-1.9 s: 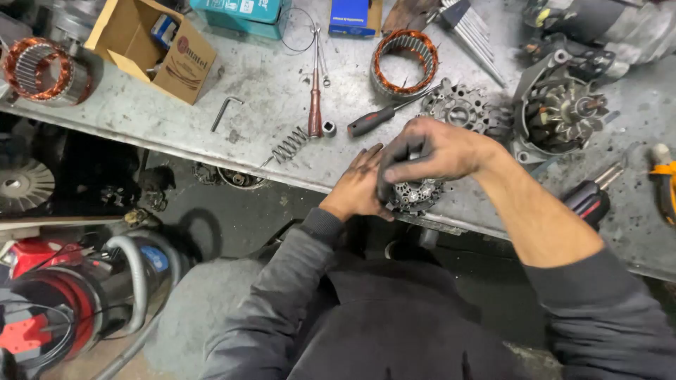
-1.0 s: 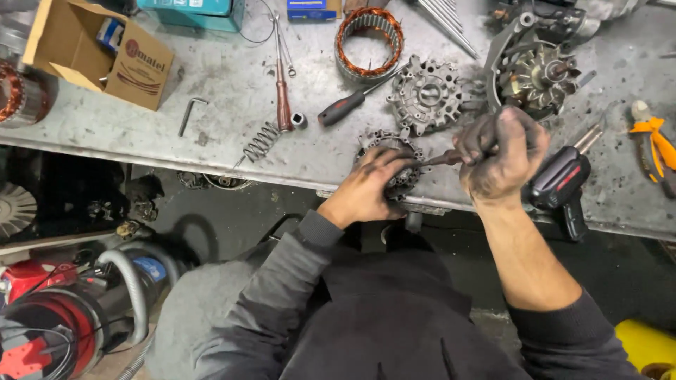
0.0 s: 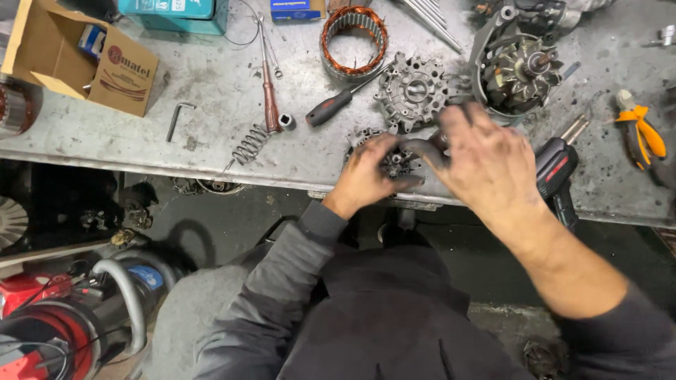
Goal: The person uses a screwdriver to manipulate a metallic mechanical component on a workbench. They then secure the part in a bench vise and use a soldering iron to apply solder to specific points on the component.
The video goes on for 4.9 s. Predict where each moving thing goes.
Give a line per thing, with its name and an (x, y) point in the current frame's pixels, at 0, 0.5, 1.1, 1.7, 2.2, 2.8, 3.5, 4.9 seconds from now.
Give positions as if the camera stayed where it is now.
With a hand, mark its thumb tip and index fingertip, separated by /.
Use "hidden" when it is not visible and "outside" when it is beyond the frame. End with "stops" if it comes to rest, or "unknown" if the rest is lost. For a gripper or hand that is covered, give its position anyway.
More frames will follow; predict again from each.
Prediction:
brown-handled flat screwdriver: (439, 142) (423, 146) (443, 142) (430, 131) (446, 140) (444, 138) (436, 144) (420, 156)
left hand: (415, 180)/(404, 140) (418, 168)/(424, 139) (452, 168)/(462, 129) (449, 164)/(441, 109) (451, 170)/(460, 111) (451, 167)/(455, 109) (447, 164)/(449, 135) (421, 175)/(437, 144)
right hand: (416, 147)/(452, 130) (461, 149)/(453, 128) (450, 152)/(477, 132) (456, 167)/(442, 131) (440, 152)/(488, 144) (441, 157)/(487, 140) (477, 147)/(471, 128) (434, 166)/(466, 143)

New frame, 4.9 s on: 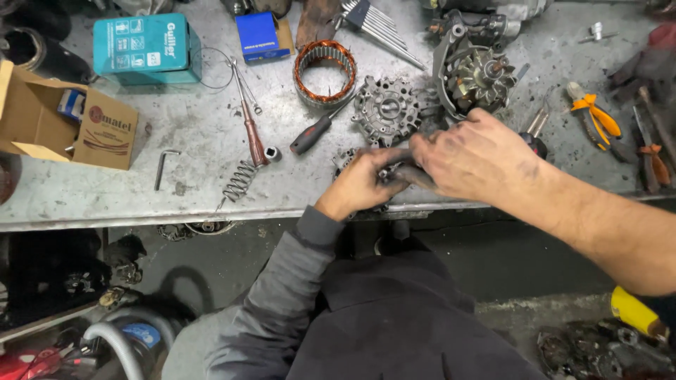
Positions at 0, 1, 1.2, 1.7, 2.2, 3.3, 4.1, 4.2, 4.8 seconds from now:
alternator end housing with rectifier: (359, 174) (376, 174) (373, 177) (378, 172) (376, 180) stops
brown-handled flat screwdriver: (399, 169) (429, 159) (424, 160) (440, 157) (439, 174) (434, 197) (419, 187) stops
left hand: (403, 186)/(413, 156) (365, 214)/(375, 156) (366, 215)/(373, 159) (370, 215)/(375, 164) (385, 209)/(369, 165) (383, 217)/(370, 167) stops
right hand: (413, 176)/(439, 152) (445, 152)/(428, 173) (435, 164)/(418, 176) (470, 142)/(445, 180) (498, 161)/(465, 181) (409, 199)/(421, 195) (407, 194)/(415, 173) (405, 194)/(414, 174) (398, 190)/(407, 175)

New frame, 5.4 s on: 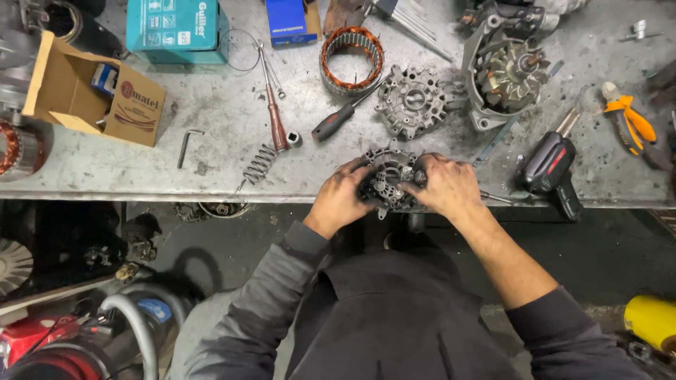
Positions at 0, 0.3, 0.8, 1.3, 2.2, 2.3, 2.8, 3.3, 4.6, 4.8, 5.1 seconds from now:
alternator end housing with rectifier: (392, 180) (393, 179) (392, 178) (394, 178) (395, 179) (395, 179) (402, 184) (404, 189) (410, 194) (411, 200) (411, 201)
brown-handled flat screwdriver: (465, 190) (466, 193) (467, 194) (467, 193) (467, 189) (466, 189) (468, 167) (484, 230) (504, 226) (497, 196) (470, 165)
left hand: (376, 205)/(373, 163) (370, 198)/(377, 169) (372, 195)/(374, 166) (374, 201)/(376, 167) (371, 196)/(378, 166) (370, 195)/(376, 166) (378, 215)/(382, 178) (382, 229)/(389, 162) (388, 228)/(388, 175) (378, 241)/(383, 183) (371, 251)/(378, 181)
right hand: (399, 187)/(422, 163) (402, 186)/(419, 166) (402, 188)/(420, 165) (401, 188)/(421, 164) (403, 192)/(418, 169) (403, 192)/(419, 170) (445, 166)/(451, 148) (518, 248)/(513, 231) (520, 260)/(524, 243) (504, 219)/(512, 210) (470, 186)/(482, 180)

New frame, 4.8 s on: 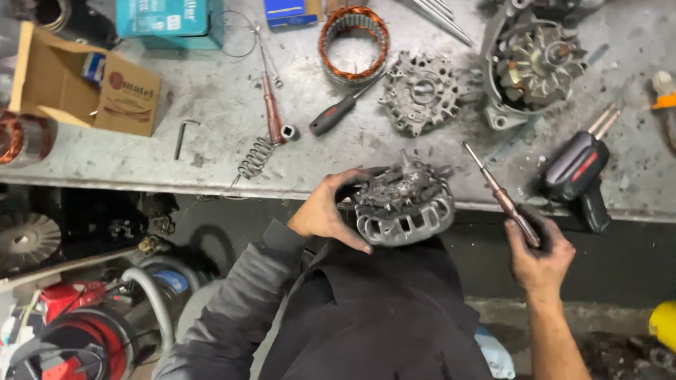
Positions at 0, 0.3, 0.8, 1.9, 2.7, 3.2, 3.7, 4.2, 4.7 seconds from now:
alternator end housing with rectifier: (404, 205) (400, 210) (398, 199) (426, 227) (428, 215) (434, 204) (421, 222) (407, 209) (401, 212)
brown-handled flat screwdriver: (504, 198) (481, 162) (468, 143) (474, 157) stops
left hand: (366, 249)/(375, 185) (355, 261)/(366, 186) (373, 252)/(365, 181) (405, 244)/(414, 207) (397, 229)/(389, 204) (395, 222)/(387, 203) (371, 212)/(387, 210) (379, 214)/(369, 194) (388, 236)/(373, 197)
right hand: (511, 223)/(521, 213) (476, 185)/(491, 179) (472, 185)/(481, 171) (457, 209)/(439, 205) (464, 213)/(445, 196) (459, 217)/(476, 185) (448, 210)/(424, 210) (442, 216)/(436, 190) (422, 239)/(444, 189)

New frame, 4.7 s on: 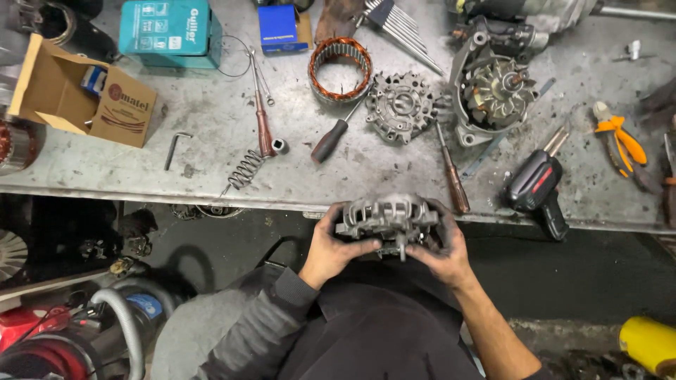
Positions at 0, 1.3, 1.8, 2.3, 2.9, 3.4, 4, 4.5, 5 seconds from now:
alternator end housing with rectifier: (388, 223) (376, 181) (451, 214) (535, 251) (662, 277) outside outside outside outside
left hand: (377, 245)/(361, 209) (372, 227)/(348, 164) unknown
right hand: (408, 249)/(426, 201) (478, 213)/(486, 205) (544, 236)/(548, 227) (576, 284)/(563, 229) outside outside outside (667, 329)/(667, 311) outside

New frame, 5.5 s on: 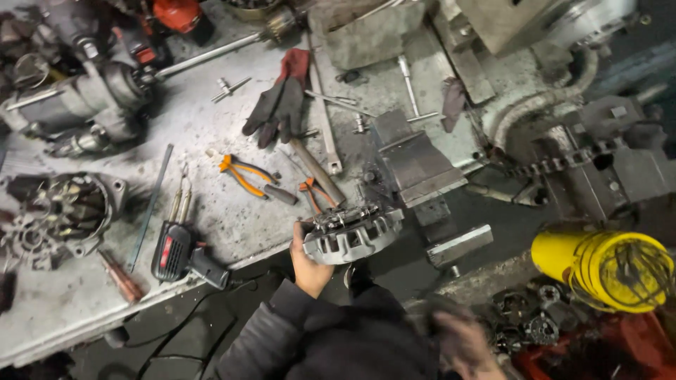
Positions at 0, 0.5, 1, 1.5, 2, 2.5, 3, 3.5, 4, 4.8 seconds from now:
alternator end housing with rectifier: (352, 233) (304, 286) (237, 365) outside outside outside outside outside outside outside
orange-handled needle-nose pliers: (311, 188) (311, 188) (311, 188) (301, 184) (310, 281) (290, 329) (269, 341) (252, 345) (258, 349) (277, 360)
left hand: (336, 239)/(319, 221) (292, 297)/(263, 273) (229, 358)/(218, 341) (197, 379)/(192, 362) outside/(179, 372) outside/(178, 379) outside outside/(171, 377) outside/(171, 377) outside
right hand: (445, 320)/(429, 293) (507, 243)/(518, 239) (308, 219)/(309, 195) (308, 202)/(311, 181) (312, 302)/(292, 272) (323, 329)/(270, 327) (306, 339)/(241, 345) (282, 326)/(219, 356) (283, 329)/(230, 352) (306, 347)/(257, 349)

